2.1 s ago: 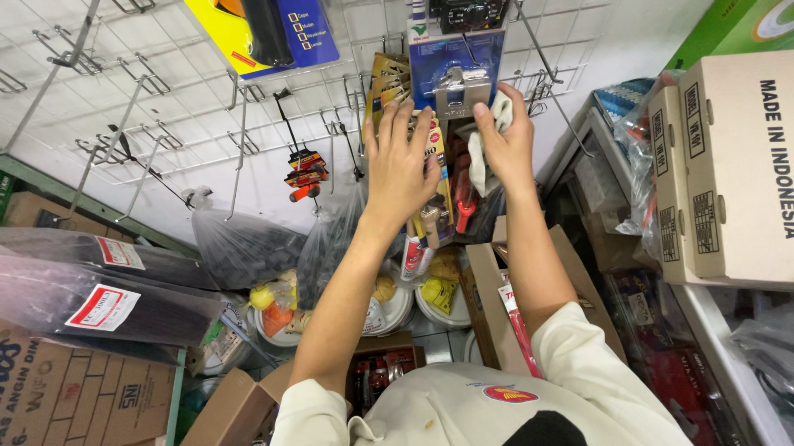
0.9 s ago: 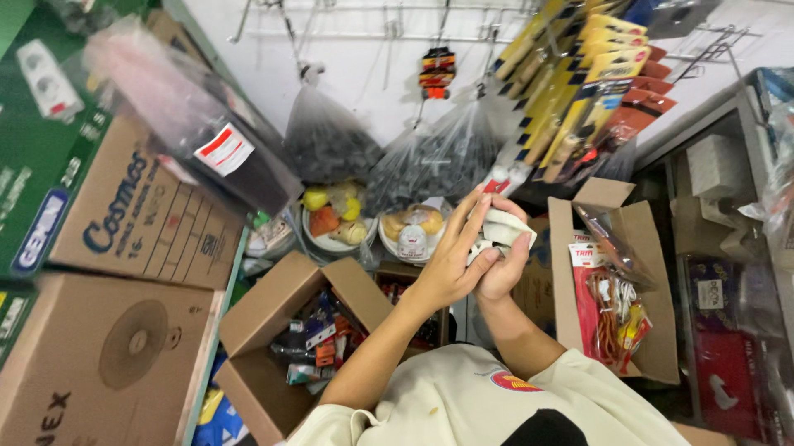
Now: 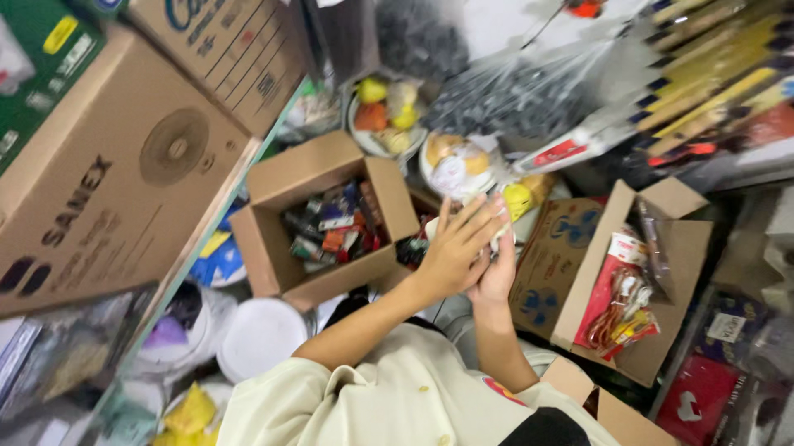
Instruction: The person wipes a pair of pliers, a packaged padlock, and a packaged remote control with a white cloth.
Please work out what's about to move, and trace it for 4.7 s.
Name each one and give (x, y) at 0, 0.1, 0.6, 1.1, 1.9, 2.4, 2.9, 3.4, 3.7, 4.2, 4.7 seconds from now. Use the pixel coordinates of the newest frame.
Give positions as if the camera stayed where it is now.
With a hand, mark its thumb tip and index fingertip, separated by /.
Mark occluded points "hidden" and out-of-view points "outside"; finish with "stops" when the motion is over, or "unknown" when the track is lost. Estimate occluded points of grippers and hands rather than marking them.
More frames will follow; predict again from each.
white cloth: (494, 227) (459, 241) (347, 250) (351, 254) (353, 261) (351, 215) (354, 230) (376, 244) (371, 252) (369, 245) (375, 222)
padlock in blue and white blister pack: (337, 207) (337, 207) (337, 207) (337, 207) (324, 232) (310, 228) (345, 197) (361, 205) (368, 206) (361, 177) (365, 187)
left hand: (483, 247)/(504, 217) (454, 265)/(461, 229) (323, 259)/(326, 233) (305, 236)/(305, 231) (300, 211)/(305, 211) (264, 213)/(271, 208) (288, 167)/(299, 165) (309, 166)/(322, 167) (311, 160)/(327, 167) (312, 166)/(334, 159) (320, 175)/(339, 166)
right hand: (509, 232)/(495, 199) (470, 232)/(459, 208) (348, 239)/(348, 229) (337, 249)/(340, 255) (345, 249)/(348, 254) (358, 193)/(348, 202) (364, 204)/(351, 203) (384, 212)/(379, 217) (384, 218)/(374, 209) (390, 212)/(382, 214) (390, 195)/(390, 204)

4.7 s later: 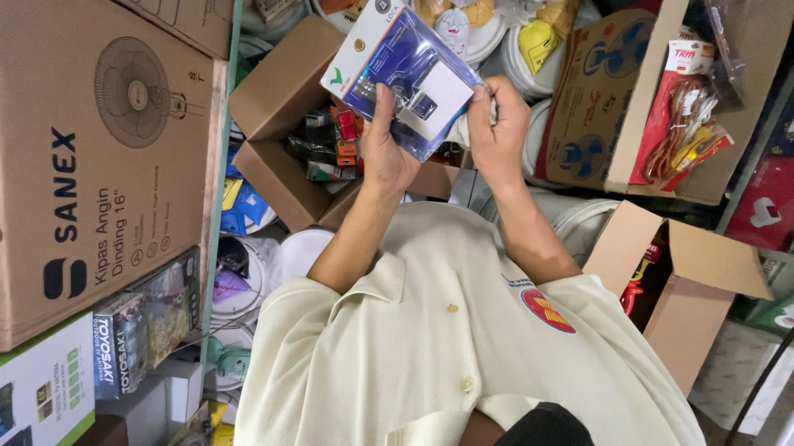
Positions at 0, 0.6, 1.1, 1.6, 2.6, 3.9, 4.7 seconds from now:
white cloth: (463, 129) (470, 137) (468, 141) (464, 145) (459, 152) (429, 82) (431, 109)
padlock in blue and white blister pack: (404, 77) (411, 79) (408, 81) (411, 82) (403, 77) (401, 79) (428, 103)
left hand: (378, 88)/(395, 65) (389, 91)/(408, 70) (392, 90)/(410, 73) (389, 88)/(409, 70) (383, 85)/(398, 66) (383, 92)/(413, 72) (409, 111)/(438, 105)
right hand: (477, 87)/(476, 99) (487, 92)/(484, 108) (487, 94)/(479, 111) (481, 91)/(474, 112) (469, 106)/(464, 117) (441, 133)/(439, 102) (434, 143)/(438, 109)

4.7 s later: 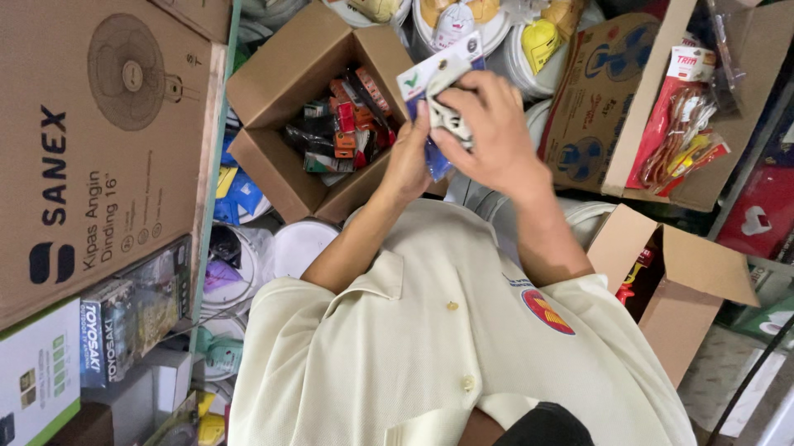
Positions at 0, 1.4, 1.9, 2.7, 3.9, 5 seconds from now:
white cloth: (447, 105) (516, 91) (482, 155) (491, 157) (467, 91) (510, 153)
padlock in blue and white blister pack: (442, 99) (463, 123) (479, 99) (465, 102) (453, 136) (447, 100)
left hand: (421, 107)/(450, 102) (431, 106)/(468, 111) (440, 91)/(469, 90) (429, 103)/(444, 73) (444, 123)/(464, 119) (409, 102)/(433, 103)
right hand: (446, 140)/(453, 106) (513, 84)/(530, 80) (469, 144)/(487, 95) (485, 142)/(492, 113) (451, 80)/(451, 63) (434, 151)/(430, 138)

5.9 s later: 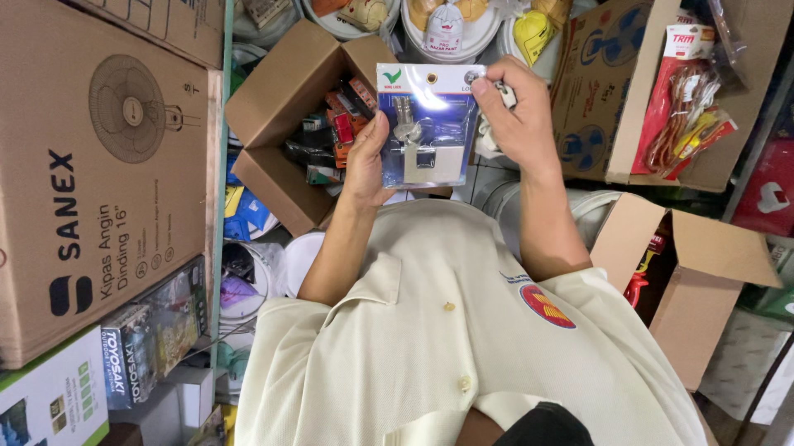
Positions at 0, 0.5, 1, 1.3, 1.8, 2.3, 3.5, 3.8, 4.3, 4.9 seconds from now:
white cloth: (493, 121) (486, 116) (494, 99) (467, 111) (407, 122) (482, 172) (505, 140) (507, 156) (510, 180) (547, 158)
padlock in blue and white blister pack: (427, 125) (424, 121) (417, 108) (425, 110) (415, 89) (437, 82) (415, 94) (483, 75) (568, 60) (595, 42)
left hand: (379, 114)/(408, 103) (378, 110)/(407, 103) (373, 102)/(400, 94) (383, 101)/(410, 93) (377, 88)/(400, 80) (380, 83)/(406, 65) (366, 96)/(427, 58) (473, 99)/(468, 41) (533, 88)/(537, 42) (570, 92)/(574, 23)
right hand: (477, 83)/(486, 88) (473, 86)/(481, 93) (487, 96)/(504, 78) (457, 117)/(453, 104) (410, 169)/(394, 143) (487, 157)/(485, 106) (471, 167)/(493, 113) (489, 149)/(504, 95) (542, 146)/(537, 125) (594, 126)/(593, 98)

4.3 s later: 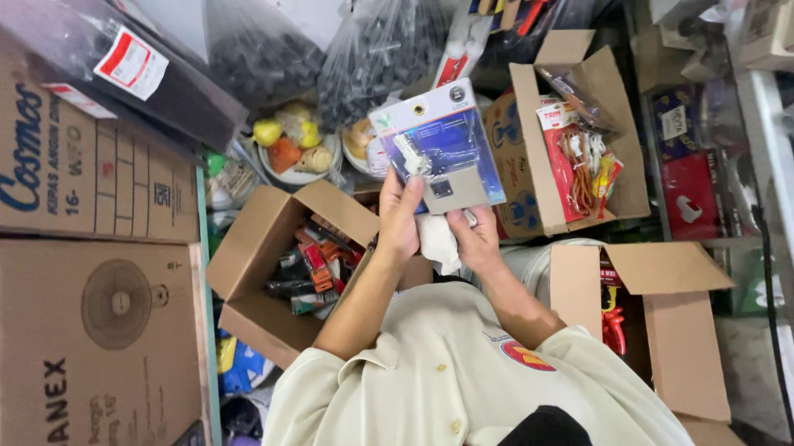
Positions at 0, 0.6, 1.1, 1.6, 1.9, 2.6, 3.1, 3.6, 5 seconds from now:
white cloth: (439, 242) (456, 216) (530, 147) (572, 30) outside outside outside outside (542, 20)
padlock in blue and white blister pack: (438, 149) (440, 133) outside outside outside outside outside outside outside
left hand: (418, 174)/(413, 144) (440, 169)/(424, 129) (438, 58)/outside outside outside outside outside outside (554, 19)/outside
right hand: (450, 209)/(442, 196) (475, 183)/(468, 165) (523, 121)/(529, 101) outside outside outside outside outside outside

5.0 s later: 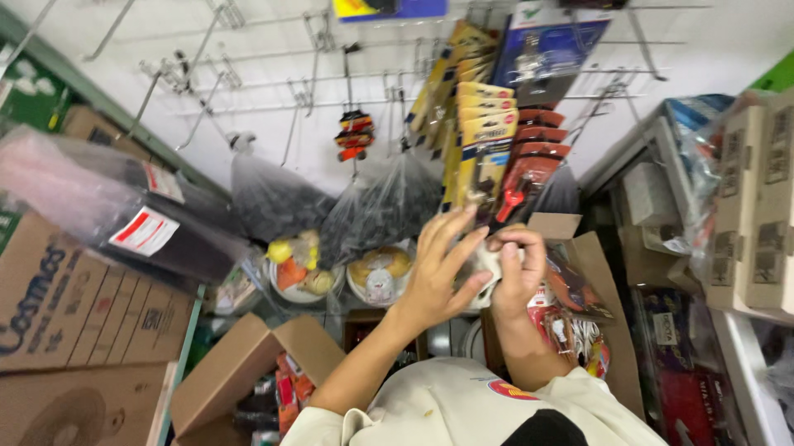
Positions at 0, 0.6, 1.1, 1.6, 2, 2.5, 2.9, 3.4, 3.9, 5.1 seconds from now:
white cloth: (484, 270) (353, 341) (290, 422) outside outside outside outside outside (302, 423) (377, 433)
black remote control in red-topped bag: hidden hidden hidden hidden hidden hidden hidden hidden (220, 407) outside
left hand: (489, 274)/(481, 229) (354, 345)/(341, 313) (266, 437)/(271, 388) outside outside outside (244, 445)/(240, 418) (252, 436)/(251, 416) (206, 408)/(235, 379) outside/(316, 429)
right hand: (506, 244)/(504, 240) (351, 347)/(345, 320) (298, 439)/(299, 389) outside outside outside outside/(269, 445) (271, 438)/(276, 430) (301, 407)/(303, 398) (381, 443)/(405, 413)

